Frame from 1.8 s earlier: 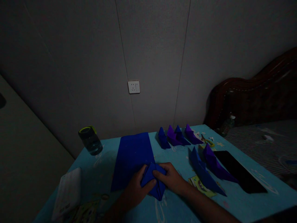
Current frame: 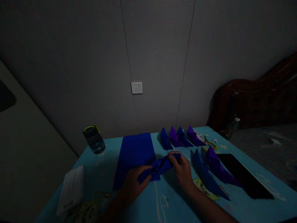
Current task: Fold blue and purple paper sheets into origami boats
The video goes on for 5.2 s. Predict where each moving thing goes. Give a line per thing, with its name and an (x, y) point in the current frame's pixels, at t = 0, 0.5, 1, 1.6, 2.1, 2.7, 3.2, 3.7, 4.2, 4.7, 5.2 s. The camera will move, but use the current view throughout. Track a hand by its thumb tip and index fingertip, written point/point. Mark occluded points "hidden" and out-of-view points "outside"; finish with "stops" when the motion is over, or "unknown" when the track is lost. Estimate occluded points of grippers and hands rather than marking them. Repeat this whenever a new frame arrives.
blue origami boat: (158, 168) (156, 167) (155, 175) (151, 169) (153, 161) (149, 157) (151, 156) (149, 155) (145, 169) (148, 173) (150, 172)
left hand: (151, 177)/(153, 169) (152, 171)/(150, 164) (157, 177)/(160, 184) (155, 169)/(157, 176) (157, 174)/(160, 179) (153, 169)/(156, 177) (156, 172)/(158, 185) (156, 172)/(158, 186) (140, 166)/(140, 167) (152, 171)/(151, 163) (149, 168)/(148, 162)
right hand: (169, 154)/(168, 155) (159, 163)/(158, 162) (160, 161)/(159, 172) (156, 166)/(157, 178) (157, 163)/(158, 175) (155, 166)/(156, 176) (158, 164)/(159, 173) (157, 166)/(158, 178) (153, 174)/(156, 191) (155, 168)/(152, 173) (157, 165)/(154, 168)

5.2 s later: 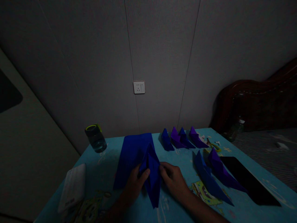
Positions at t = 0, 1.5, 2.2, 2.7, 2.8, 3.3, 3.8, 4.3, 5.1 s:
blue origami boat: (151, 172) (192, 180) (195, 182) stops
blue paper sheet: (133, 157) (133, 157) (141, 160) (138, 160) (139, 157) (144, 158) (146, 159) (146, 162) (151, 169)
left hand: (150, 169)/(149, 163) (134, 162)/(135, 159) (127, 156)/(128, 152) (126, 152)/(125, 148) (124, 151)/(123, 146) (129, 153)/(128, 147) (129, 153)/(128, 147) (128, 153)/(128, 148) (134, 158)/(133, 150)
right hand: (159, 166)/(155, 169) (206, 201)/(205, 190) (153, 164)/(152, 157) (155, 161)/(154, 152) (157, 157)/(158, 147) (164, 150)/(163, 145) (165, 149)/(164, 148) (165, 151)/(166, 147) (168, 154)/(166, 154)

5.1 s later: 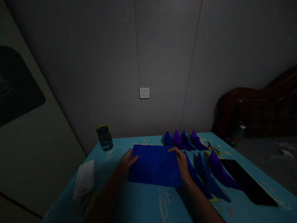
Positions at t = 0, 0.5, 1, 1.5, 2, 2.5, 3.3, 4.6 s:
blue paper sheet: (155, 164) (148, 158) (149, 157) (152, 153) (151, 154) (151, 155) (147, 163) (148, 165)
left hand: (139, 155)/(139, 149) (136, 152)/(133, 146) (136, 152)/(135, 147) (138, 153)/(136, 145) (138, 155)/(140, 148) (139, 157)/(141, 150) (143, 162)/(143, 160) (141, 165)/(145, 160)
right hand: (171, 153)/(168, 153) (163, 150)/(163, 147) (163, 153)/(164, 149) (166, 150)/(168, 147) (166, 151)/(164, 145) (166, 158)/(157, 151) (151, 181)/(151, 163) (157, 165)/(153, 161)

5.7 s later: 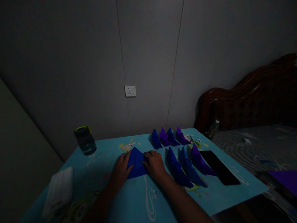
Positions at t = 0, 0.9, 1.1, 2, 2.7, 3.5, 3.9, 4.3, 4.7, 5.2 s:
blue paper sheet: (136, 164) (135, 161) (135, 161) (136, 151) (138, 150) (138, 147) (137, 145) (137, 145) (135, 146) (132, 145)
left hand: (131, 163)/(132, 151) (133, 161)/(131, 153) (131, 161)/(129, 153) (119, 152)/(118, 150) (122, 154)/(122, 154) (123, 154)/(124, 153) (122, 153)/(122, 153) (122, 153)/(116, 145) (120, 152)/(119, 149) (117, 152)/(114, 147)
right hand: (143, 162)/(143, 154) (148, 151)/(148, 147) (147, 153)/(146, 153) (151, 148)/(150, 152) (153, 148)/(152, 145) (152, 148)/(151, 148) (151, 148)/(151, 149) (152, 147)/(153, 143) (151, 148)/(152, 149) (147, 153)/(146, 149)

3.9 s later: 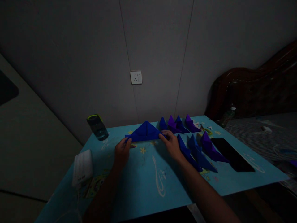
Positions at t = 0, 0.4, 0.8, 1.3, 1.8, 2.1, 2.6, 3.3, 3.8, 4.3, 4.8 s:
blue paper sheet: (146, 132) (146, 132) (144, 133) (141, 132) (143, 132) (146, 135) (146, 133) (140, 139) (141, 143) (143, 142) (145, 142)
left hand: (132, 138)/(132, 139) (132, 138)/(126, 131) (130, 138)/(128, 135) (127, 137)/(124, 133) (131, 141)/(130, 137) (142, 147)/(143, 140) (147, 150)/(150, 140) (138, 142)/(139, 138) (135, 143)/(140, 143) (137, 144)/(143, 142) (138, 142)/(138, 138)
right hand: (160, 134)/(160, 135) (160, 134)/(162, 130) (160, 135)/(161, 135) (156, 139)/(155, 135) (159, 137)/(157, 135) (152, 141)/(150, 140) (152, 140)/(151, 140) (151, 144)/(153, 131) (150, 149)/(147, 141) (152, 142)/(150, 141) (154, 140)/(154, 138)

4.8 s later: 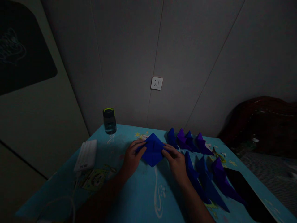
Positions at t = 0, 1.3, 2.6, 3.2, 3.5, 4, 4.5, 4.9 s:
blue paper sheet: (153, 149) (156, 151) (152, 153) (153, 148) (154, 151) (153, 152) (154, 153) (155, 156)
left hand: (146, 147)/(147, 142) (154, 160)/(153, 143) (150, 149)/(150, 151) (151, 152)/(151, 146) (153, 153)/(152, 147) (152, 153)/(150, 144) (153, 156)/(151, 142) (152, 156)/(151, 148)
right hand: (162, 150)/(162, 147) (159, 153)/(158, 151) (163, 149)/(156, 160) (156, 156)/(155, 151) (156, 158)/(157, 153) (157, 158)/(157, 153) (161, 151)/(159, 146) (159, 151)/(157, 149)

